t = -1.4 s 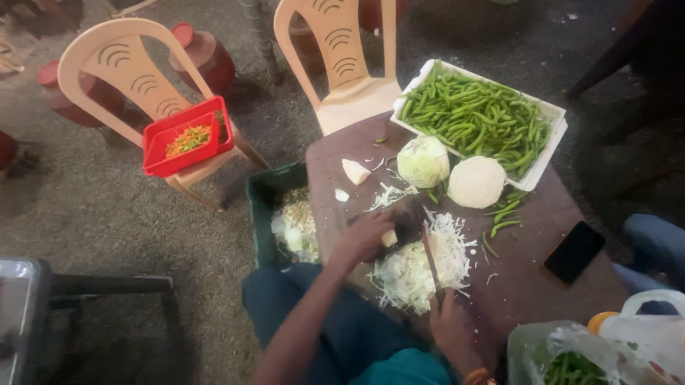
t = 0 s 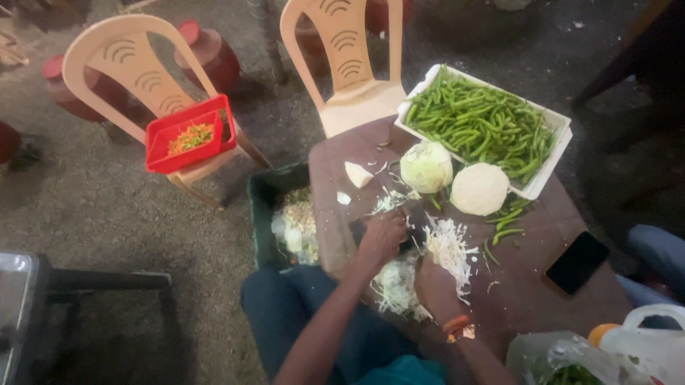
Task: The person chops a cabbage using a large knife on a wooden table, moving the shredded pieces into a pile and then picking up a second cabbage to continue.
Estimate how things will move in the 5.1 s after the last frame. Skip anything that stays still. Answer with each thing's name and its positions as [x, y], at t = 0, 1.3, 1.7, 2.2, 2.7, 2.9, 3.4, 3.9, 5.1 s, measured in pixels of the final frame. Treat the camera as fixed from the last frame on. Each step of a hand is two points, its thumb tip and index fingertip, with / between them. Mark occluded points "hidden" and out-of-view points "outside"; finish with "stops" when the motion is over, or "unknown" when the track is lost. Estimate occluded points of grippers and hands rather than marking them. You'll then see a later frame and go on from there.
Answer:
left hand: [397, 236]/[400, 238] [395, 237]/[399, 238] [390, 232]/[395, 231] [393, 236]/[395, 235] [396, 245]/[394, 242] [393, 233]/[387, 230] [387, 232]/[391, 229] stops
right hand: [420, 263]/[428, 259] [412, 269]/[427, 253] [413, 268]/[424, 264] [414, 262]/[424, 251] [407, 261]/[413, 259] [405, 266]/[409, 259] [403, 267]/[416, 258] [409, 265]/[418, 265] [400, 264]/[407, 259]

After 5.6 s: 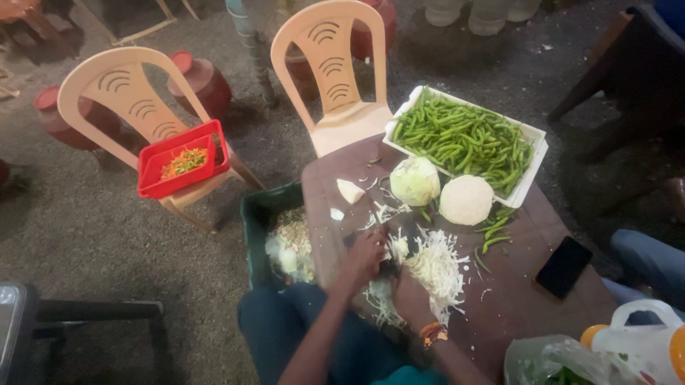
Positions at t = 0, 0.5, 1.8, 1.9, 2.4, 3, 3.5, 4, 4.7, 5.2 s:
right hand: [394, 277]/[404, 266] [402, 292]/[411, 290] [397, 282]/[406, 267] [396, 279]/[406, 275] [394, 276]/[403, 274] [396, 275]/[407, 263] [396, 276]/[404, 276] [396, 275]/[400, 266] stops

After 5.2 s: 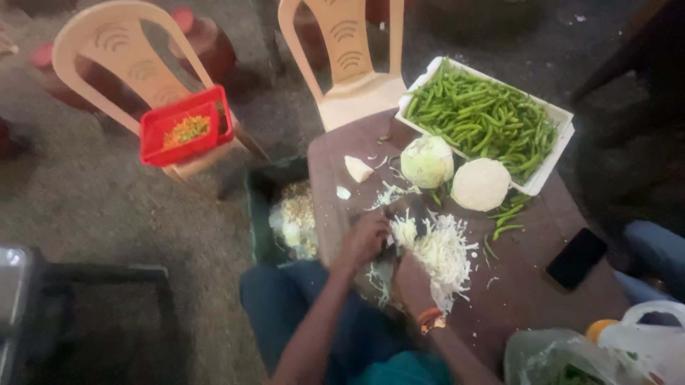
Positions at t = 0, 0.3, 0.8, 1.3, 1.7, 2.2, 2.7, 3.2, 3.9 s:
right hand: [399, 263]/[405, 254] [405, 272]/[416, 268] [401, 265]/[411, 260] [403, 267]/[410, 256] [396, 268]/[406, 265] [399, 274]/[409, 271] [404, 268]/[414, 265] [405, 275]/[415, 273] [389, 275]/[404, 260]

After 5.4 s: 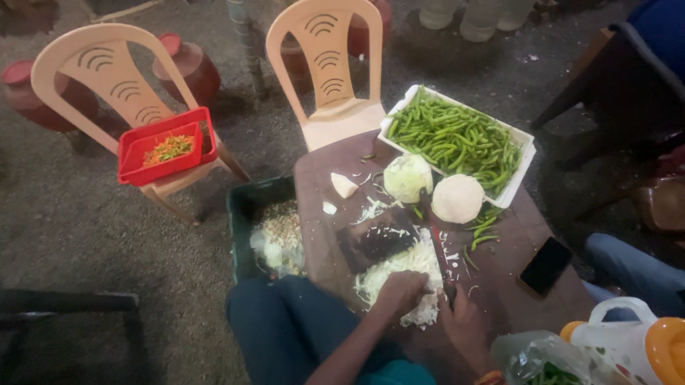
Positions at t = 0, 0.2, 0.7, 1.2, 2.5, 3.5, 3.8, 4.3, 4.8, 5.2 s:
large knife: [437, 242] [433, 244] [412, 265] [428, 257] [454, 251] [430, 246] [424, 265] [428, 249] [430, 254] [426, 258]
white cabbage wedge: [344, 185] [344, 185] [344, 185] [344, 185] [344, 185] [344, 185] [339, 187] [354, 190] [404, 232] [399, 239]
pile of shredded cabbage: [409, 276] [407, 276] [412, 278] [417, 288] stops
left hand: [427, 291]/[423, 283] [431, 288]/[425, 263] [375, 257]/[370, 240] [377, 272]/[367, 221] [381, 291]/[379, 233] [362, 194]/[347, 174] [365, 188]/[349, 181] [362, 203]/[362, 192] [388, 249]/[406, 218] [394, 257]/[398, 227]
right hand: [440, 295]/[449, 289] [438, 298]/[448, 292] [421, 310]/[427, 309] [432, 311]/[426, 296] [443, 305]/[460, 294] [428, 291]/[441, 292] [424, 284]/[438, 286] [423, 286]/[435, 287] [431, 292]/[434, 299] [428, 298]/[432, 300]

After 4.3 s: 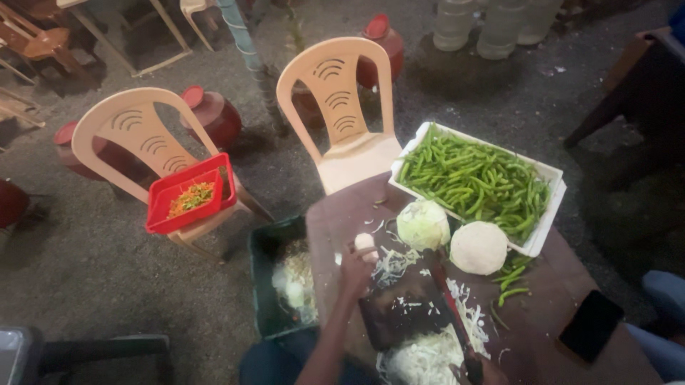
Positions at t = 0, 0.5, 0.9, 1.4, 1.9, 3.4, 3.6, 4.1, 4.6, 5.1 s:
large knife: [453, 310] [453, 321] [448, 327] [447, 327] [442, 331] [435, 327] [434, 328] [433, 324] [433, 321] [430, 316]
white cabbage wedge: [366, 247] [419, 303] [414, 310] [419, 314] [427, 317] [426, 325] [423, 323] [423, 320] [421, 318] [420, 315]
left hand: [375, 262]/[374, 249] [402, 322]/[419, 287] [410, 330]/[412, 297] [415, 331]/[412, 305] [421, 323]/[426, 322] [418, 326]/[427, 321] [413, 319]/[421, 318] [413, 317]/[422, 318] [414, 315]/[419, 316] [415, 312]/[420, 312]
right hand: [449, 355]/[464, 356] [457, 369]/[462, 376] [453, 378]/[459, 378] [450, 372]/[459, 373] [447, 369]/[459, 371] [441, 357]/[453, 344] [436, 361]/[449, 357] [437, 359]/[449, 353] [437, 357]/[449, 351] [434, 353]/[448, 347]

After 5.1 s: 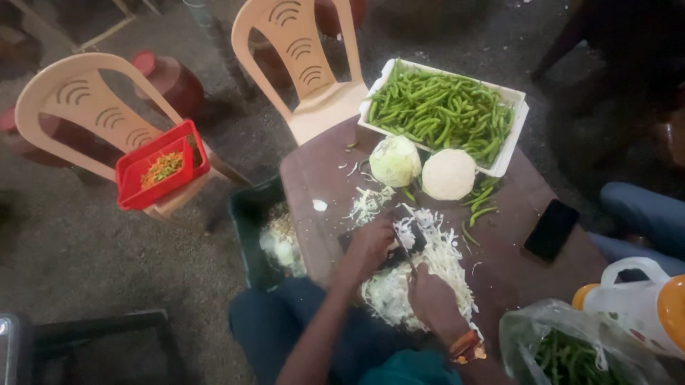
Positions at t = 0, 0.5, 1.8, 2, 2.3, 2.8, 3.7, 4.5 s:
right hand: [410, 279]/[422, 273] [411, 281]/[422, 277] [400, 277]/[419, 258] [406, 275]/[420, 258] [407, 282]/[417, 276] [407, 285]/[416, 281] [409, 278]/[420, 261] [402, 282]/[413, 281]

